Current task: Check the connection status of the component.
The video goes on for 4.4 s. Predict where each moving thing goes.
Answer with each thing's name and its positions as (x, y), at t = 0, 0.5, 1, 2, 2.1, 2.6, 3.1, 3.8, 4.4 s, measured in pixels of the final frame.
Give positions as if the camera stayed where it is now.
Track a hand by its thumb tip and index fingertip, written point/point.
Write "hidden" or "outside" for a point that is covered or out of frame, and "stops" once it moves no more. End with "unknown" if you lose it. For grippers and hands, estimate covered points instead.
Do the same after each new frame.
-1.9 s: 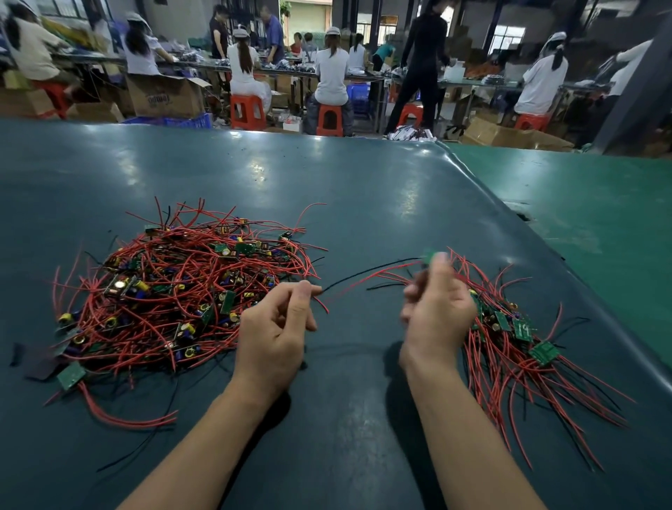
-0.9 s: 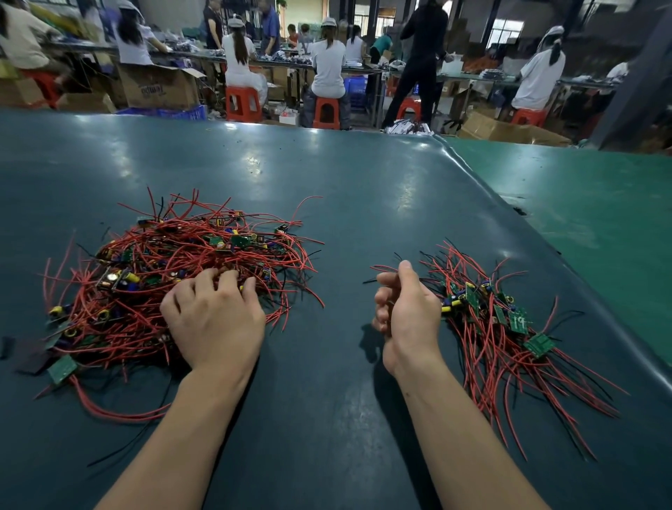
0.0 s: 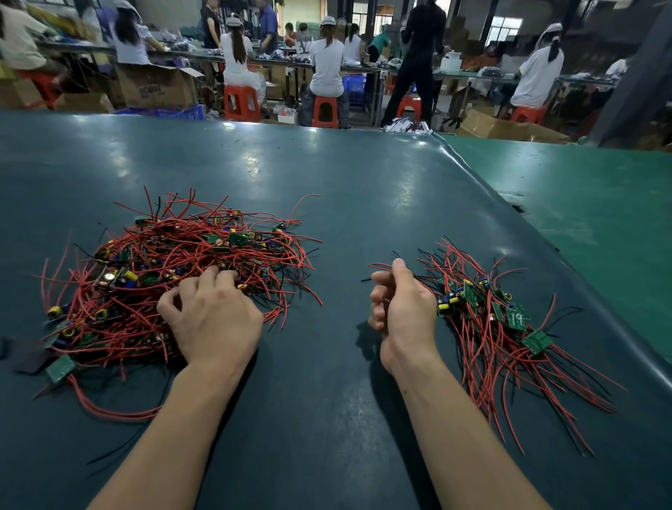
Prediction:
small green circuit board with red and black wires: hidden hidden hidden hidden hidden hidden hidden (322, 280) (344, 275)
left hand: (233, 293)/(232, 276) (224, 283)/(215, 272) (261, 285)/(272, 269) (302, 307)/(312, 300) (304, 308)/(313, 302) (312, 312)/(319, 306) (279, 301)/(272, 287) (312, 285)/(307, 277) (330, 296)/(311, 265)
right hand: (394, 261)/(374, 280) (393, 260)/(373, 279) (373, 262)/(356, 283) (324, 276)/(320, 307) (324, 277)/(320, 308) (321, 279)/(321, 311) (328, 282)/(324, 309) (330, 267)/(314, 271) (351, 267)/(350, 258)

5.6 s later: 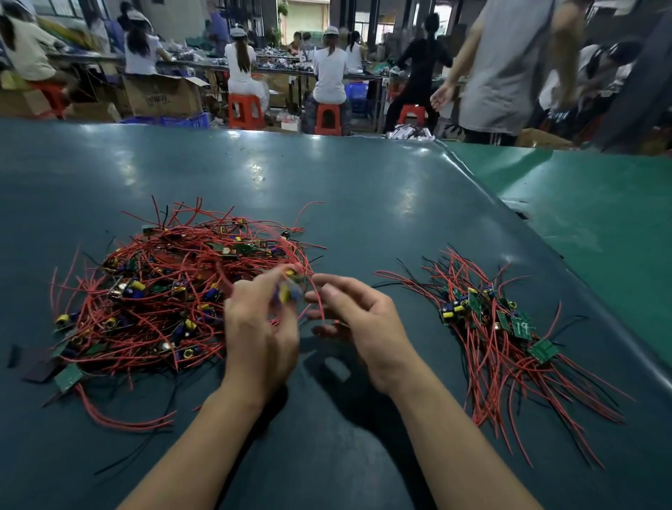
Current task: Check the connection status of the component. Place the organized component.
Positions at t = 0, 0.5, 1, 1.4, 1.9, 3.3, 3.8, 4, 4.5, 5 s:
small green circuit board with red and black wires: (287, 288) (305, 324) (280, 293) (263, 290) (193, 291) (218, 314) stops
small circuit board with yellow and blue parts and wires: hidden hidden hidden hidden hidden (309, 289) (336, 326) (336, 332) (346, 346) (339, 356)
left hand: (299, 289)/(296, 270) (325, 306)/(322, 275) (298, 279)/(304, 286) (279, 274)/(292, 289) (201, 269)/(213, 265) (303, 284)/(315, 276) (337, 307)/(346, 304) (351, 322)/(346, 324) (351, 343)/(335, 349) (348, 351)/(333, 352)
right hand: (318, 291)/(308, 284) (322, 290)/(320, 292) (324, 292)/(333, 295) (304, 314)/(310, 301) (345, 280)/(345, 268) (348, 305)/(331, 281) (336, 285)/(328, 294) (365, 267)/(356, 283) (382, 263)/(378, 286) (399, 256)/(390, 275)

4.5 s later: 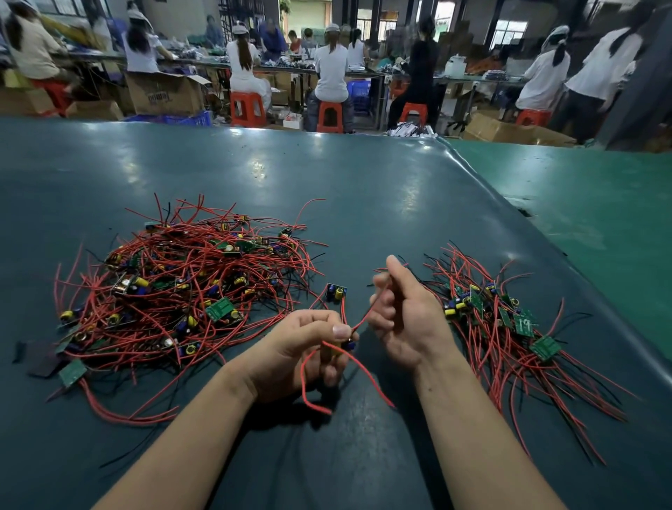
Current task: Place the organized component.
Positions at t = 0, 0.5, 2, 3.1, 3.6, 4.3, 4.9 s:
small circuit board with yellow and blue parts and wires: (348, 342) (340, 352) (325, 313) (322, 291) (319, 284) (329, 292) (329, 293)
left hand: (352, 338)/(337, 344) (350, 347)/(335, 347) (329, 303)/(342, 311) (324, 299)/(331, 280) (324, 298)/(322, 277) (339, 304)/(331, 288) (340, 304)/(332, 295)
right hand: (384, 260)/(380, 282) (401, 252)/(392, 271) (328, 298)/(321, 308) (325, 299)/(325, 293) (335, 284)/(330, 281) (341, 279)/(333, 307) (339, 283)/(335, 315)

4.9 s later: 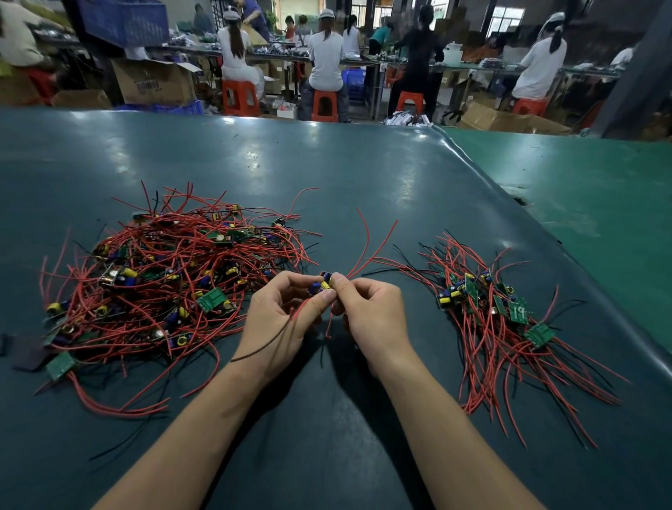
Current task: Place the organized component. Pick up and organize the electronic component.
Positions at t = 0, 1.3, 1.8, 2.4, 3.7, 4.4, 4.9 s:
small circuit board with yellow and blue parts and wires: (321, 283) (322, 280) (336, 302) (319, 288) (325, 277) hidden hidden
small dark circuit board with red and black wires: hidden hidden (333, 284) (333, 284) (333, 284) (333, 284) (327, 303)
left hand: (332, 293)/(324, 284) (327, 287)/(324, 284) (345, 318)/(342, 310) (332, 304)/(329, 296) (307, 271)/(321, 296) (325, 315)/(324, 296) (301, 302)/(316, 292)
right hand: (332, 272)/(328, 305) (352, 258)/(339, 276) (396, 256)/(389, 264) (396, 280)/(397, 266) (332, 270)/(335, 274) (398, 254)/(383, 273) (337, 312)/(312, 294)

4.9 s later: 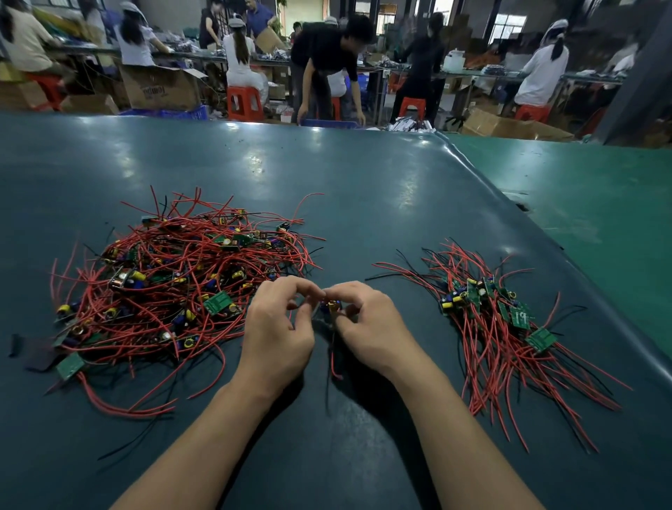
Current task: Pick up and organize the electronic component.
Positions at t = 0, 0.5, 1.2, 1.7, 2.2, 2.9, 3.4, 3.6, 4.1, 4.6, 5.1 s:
small green circuit board with red and black wires: (217, 303) hidden hidden hidden (300, 291) (322, 288) (330, 288) (332, 293) (353, 305) (348, 306) (329, 296)
small dark circuit board with red and black wires: (332, 306) (406, 256) (428, 303) (441, 332) stops
left hand: (305, 305)/(320, 295) (278, 280)/(281, 273) (244, 297)/(255, 273) (257, 295)/(254, 264) (319, 289)/(305, 255) (309, 268)/(322, 308) (332, 296)/(328, 291) (337, 303)/(332, 299) (356, 321)/(346, 327) (354, 321)/(349, 324) (332, 292)/(330, 298)
right hand: (341, 316)/(316, 297) (418, 253)/(412, 256) (426, 269)/(408, 264) (383, 265)/(365, 278) (325, 267)/(307, 285) (339, 274)/(337, 284) (339, 271)/(338, 283) (353, 270)/(333, 283) (365, 268)/(350, 288) (362, 269)/(347, 289) (344, 270)/(336, 282)

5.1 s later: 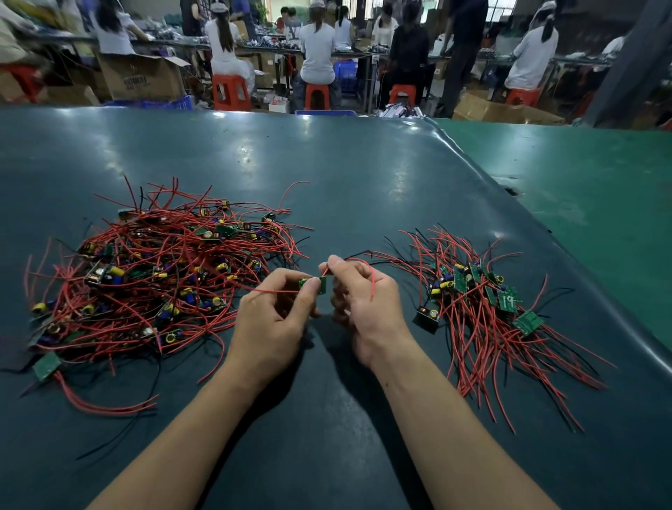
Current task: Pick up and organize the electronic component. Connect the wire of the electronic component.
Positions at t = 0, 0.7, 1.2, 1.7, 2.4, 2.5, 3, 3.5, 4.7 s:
small green circuit board with red and black wires: (313, 285) (317, 289) (318, 286) (321, 287) (283, 265) (289, 265) (301, 267) (309, 262) hidden
left hand: (316, 281)/(314, 287) (322, 283)/(316, 297) (327, 289)/(318, 294) (326, 288)/(317, 294) (265, 254)/(275, 275) (273, 258)/(285, 293) (284, 253)/(303, 280) (255, 247)/(281, 271) (232, 279)/(229, 276)
right hand: (328, 258)/(321, 271) (387, 246)/(372, 254) (333, 256)/(320, 273) (362, 251)/(337, 263) (317, 270)/(310, 258) (284, 287)/(284, 251) (282, 277)/(285, 260) (304, 267)/(304, 254) (389, 260)/(380, 260)

